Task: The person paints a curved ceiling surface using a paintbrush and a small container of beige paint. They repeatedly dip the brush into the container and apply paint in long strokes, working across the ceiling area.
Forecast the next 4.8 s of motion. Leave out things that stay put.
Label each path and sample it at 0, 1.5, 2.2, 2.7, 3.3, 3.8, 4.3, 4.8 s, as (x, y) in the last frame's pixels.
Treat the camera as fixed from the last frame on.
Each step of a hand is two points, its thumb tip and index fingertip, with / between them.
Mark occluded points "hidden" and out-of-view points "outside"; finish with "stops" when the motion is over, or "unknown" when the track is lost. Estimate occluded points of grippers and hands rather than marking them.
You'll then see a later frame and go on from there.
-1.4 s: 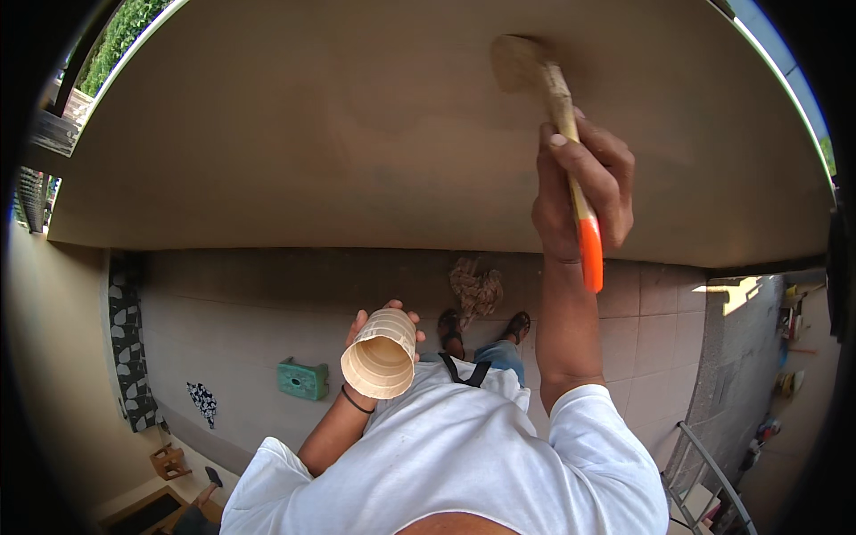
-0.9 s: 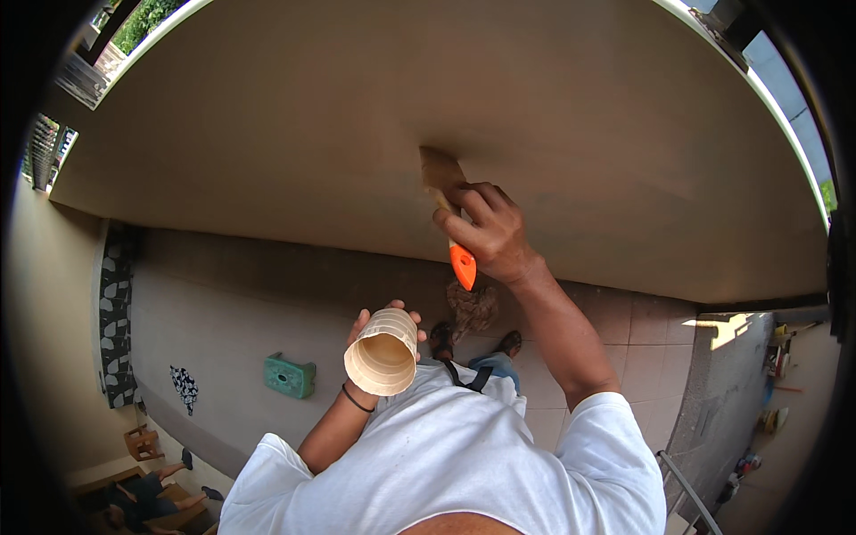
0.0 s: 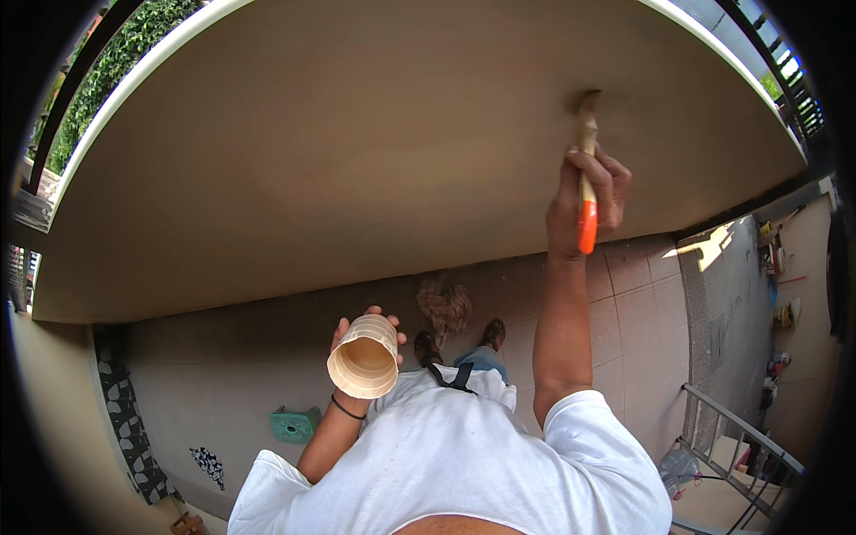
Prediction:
wooden paintbrush with orange tip: (587, 160) (655, 297) (660, 301) (573, 281) (533, 278) (577, 277) (591, 292) (632, 262)
small beige paint container: (365, 358) (478, 312) (509, 286) (507, 287) (494, 287) (488, 285) (486, 285) (519, 273)
left hand: (343, 319)/(377, 309) (451, 266)/(492, 273) (477, 243)/(521, 253) (473, 238)/(511, 247) (462, 240)/(495, 249) (460, 240)/(491, 250) (464, 240)/(499, 251) (505, 226)/(548, 235)
right hand: (565, 157)/(569, 153) (666, 305)/(669, 289) (655, 304)/(671, 285) (555, 290)/(567, 271) (520, 284)/(527, 264) (568, 281)/(579, 264) (612, 293)/(611, 286) (666, 266)/(652, 257)

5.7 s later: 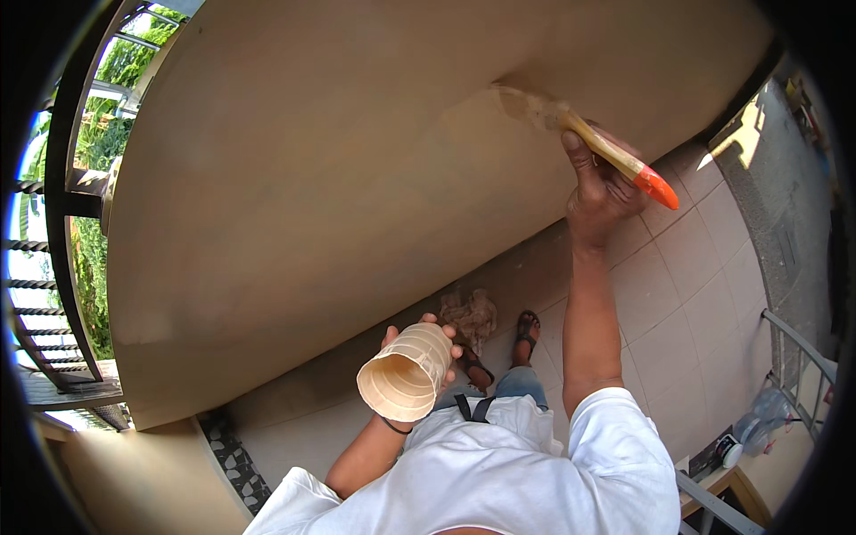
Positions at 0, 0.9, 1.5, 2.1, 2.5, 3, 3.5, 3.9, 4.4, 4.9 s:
wooden paintbrush with orange tip: (582, 131) (668, 94) (630, 85) (557, 134) (444, 190) (603, 142) (376, 258) (496, 172) (413, 202) (290, 314)
small beige paint container: (405, 373) (400, 371) (401, 367) (403, 373) (401, 385) (364, 398) (335, 408) (329, 417) (338, 421) (343, 416)
right hand: (573, 134)/(592, 129) (646, 96)/(657, 94) (608, 89)/(617, 84) (545, 141)/(550, 133) (446, 199)/(441, 189) (566, 137)/(572, 135) (375, 268)/(368, 264) (471, 170)/(473, 168) (399, 213)/(398, 215) (303, 310)/(283, 311)

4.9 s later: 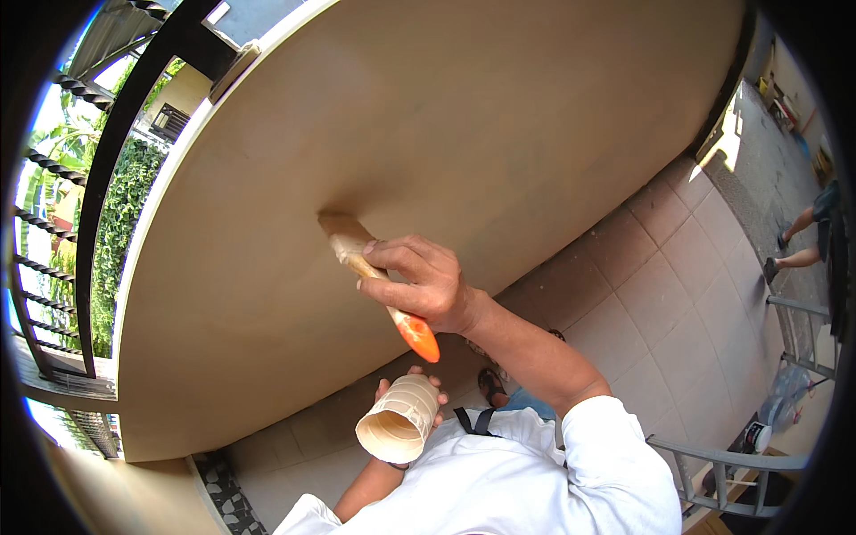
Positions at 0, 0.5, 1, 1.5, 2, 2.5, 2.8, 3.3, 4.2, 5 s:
wooden paintbrush with orange tip: (374, 278) (520, 120) (510, 100) (302, 298) (283, 189) (500, 32) (229, 283) (517, 43) (217, 344) (171, 312)
small beige paint container: (399, 420) (402, 420) (393, 427) (388, 428) (388, 431) (389, 428) (395, 425) (409, 407) (388, 434) (372, 437)
left hand: (380, 381)/(415, 371) (381, 385)/(411, 376) (369, 393)/(399, 384) (364, 397)/(393, 387) (364, 399)/(391, 391) (363, 394)/(392, 385) (366, 393)/(395, 380) (378, 376)/(406, 361) (354, 409)/(374, 395) (342, 411)/(360, 396)
right hand: (385, 278)/(373, 270) (498, 125)/(498, 111) (480, 103)/(491, 98) (311, 294)/(295, 294) (302, 171)/(270, 171) (447, 19)/(477, 5) (248, 274)/(211, 277) (441, 50)/(467, 35) (230, 339)/(206, 344) (171, 312)/(160, 305)

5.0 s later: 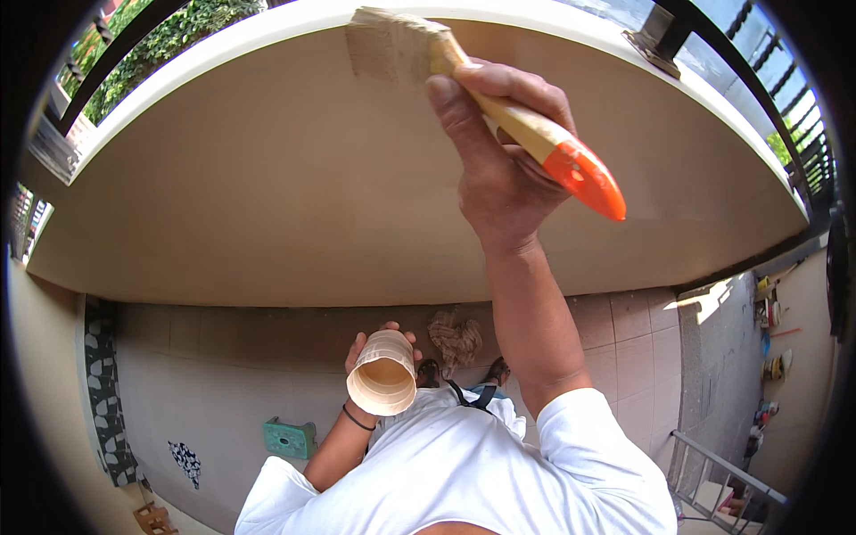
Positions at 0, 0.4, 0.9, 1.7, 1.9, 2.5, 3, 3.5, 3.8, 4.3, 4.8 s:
wooden paintbrush with orange tip: (484, 96) (699, 221) (752, 270) (627, 311) (627, 334) (630, 360) (587, 393) (588, 391) (593, 393) (653, 407) (711, 403)
small beige paint container: (383, 374) (381, 369) (413, 359) (510, 396) (515, 394) (460, 401) (387, 404) (401, 394) (418, 390) (536, 394) (614, 391)
left hand: (359, 333)/(395, 326) (364, 328)/(401, 328) (403, 312)/(447, 316) (501, 340)/(534, 344) (508, 342)/(539, 347) (452, 349)/(491, 353) (382, 358)/(423, 362) (398, 350)/(436, 358) (417, 346)/(456, 359) (537, 350)/(566, 367) (604, 350)/(625, 366)
right hand: (462, 93)/(498, 79) (681, 200)/(706, 219) (754, 255)/(757, 261) (619, 309)/(626, 305) (634, 337)/(631, 330) (650, 361)/(637, 364) (615, 391)/(595, 388) (615, 396)/(594, 388) (618, 402)/(602, 391) (671, 424)/(659, 410) (724, 418)/(718, 404)

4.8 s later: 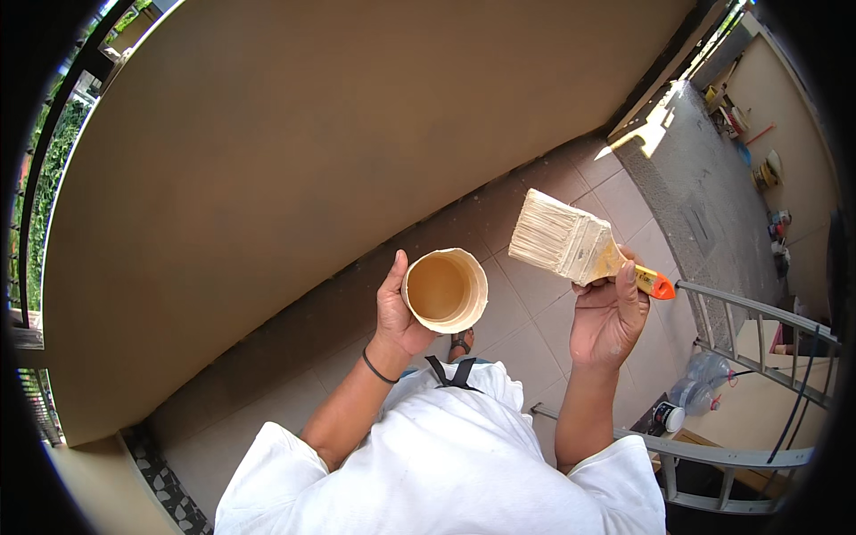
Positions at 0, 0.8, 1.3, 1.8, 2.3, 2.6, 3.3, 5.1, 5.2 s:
wooden paintbrush with orange tip: (597, 254) (417, 287) (359, 298) (364, 279) (365, 286) (355, 287) (337, 287) (376, 108) (319, 146)
small beige paint container: (444, 290) (414, 293) (386, 301) (372, 298) (366, 299) (353, 300) (326, 307) (311, 325) (308, 324)
left hand: (397, 251)/(441, 255) (360, 263)/(401, 255) (332, 277)/(366, 263) (320, 274)/(353, 263) (317, 274)/(349, 267) (307, 276)/(337, 271) (283, 283)/(313, 275) (287, 285)/(325, 268) (286, 286)/(326, 268)
right hand: (635, 270)/(617, 250) (406, 300)/(404, 280) (352, 308)/(349, 292) (351, 294)/(352, 273) (356, 296)/(358, 278) (348, 298)/(350, 282) (340, 269)/(353, 266) (373, 114)/(378, 97) (326, 154)/(321, 134)

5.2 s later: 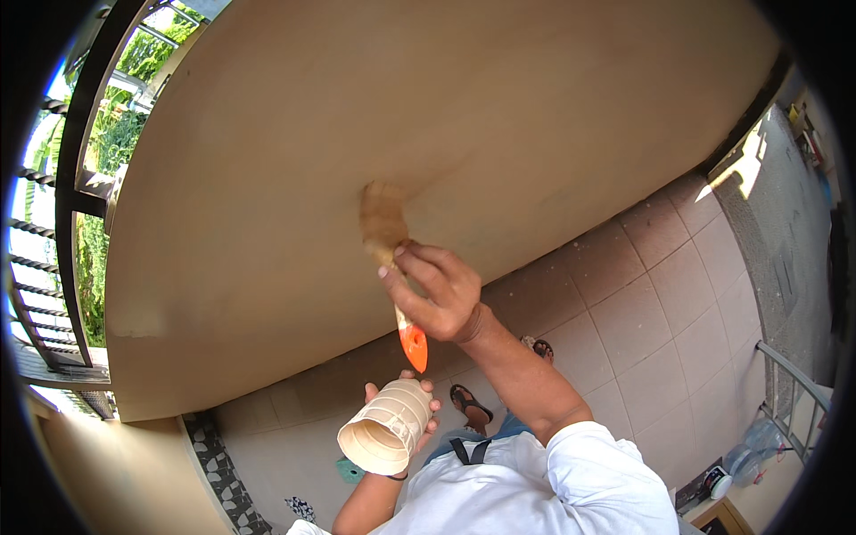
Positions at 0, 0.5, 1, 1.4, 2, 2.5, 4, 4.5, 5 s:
wooden paintbrush with orange tip: (393, 272) (631, 139) (574, 162) (459, 199) (580, 165) (409, 250) (361, 245) (261, 324) (559, 134)
small beige paint container: (385, 428) (394, 434) (397, 436) (399, 437) (357, 428) (323, 433) (327, 448) stops
left hand: (364, 386)/(406, 375) (371, 389)/(415, 381) (374, 390)/(419, 380) (378, 391)/(422, 383) (343, 386)/(380, 386) (311, 394)/(343, 394) (310, 411)/(339, 409) stops
right hand: (403, 274)/(394, 263) (604, 134)/(619, 126) (556, 159)/(571, 149) (456, 203)/(455, 190) (548, 146)/(563, 143) (400, 254)/(407, 244) (352, 251)/(361, 237) (275, 308)/(253, 317) (506, 107)/(534, 100)

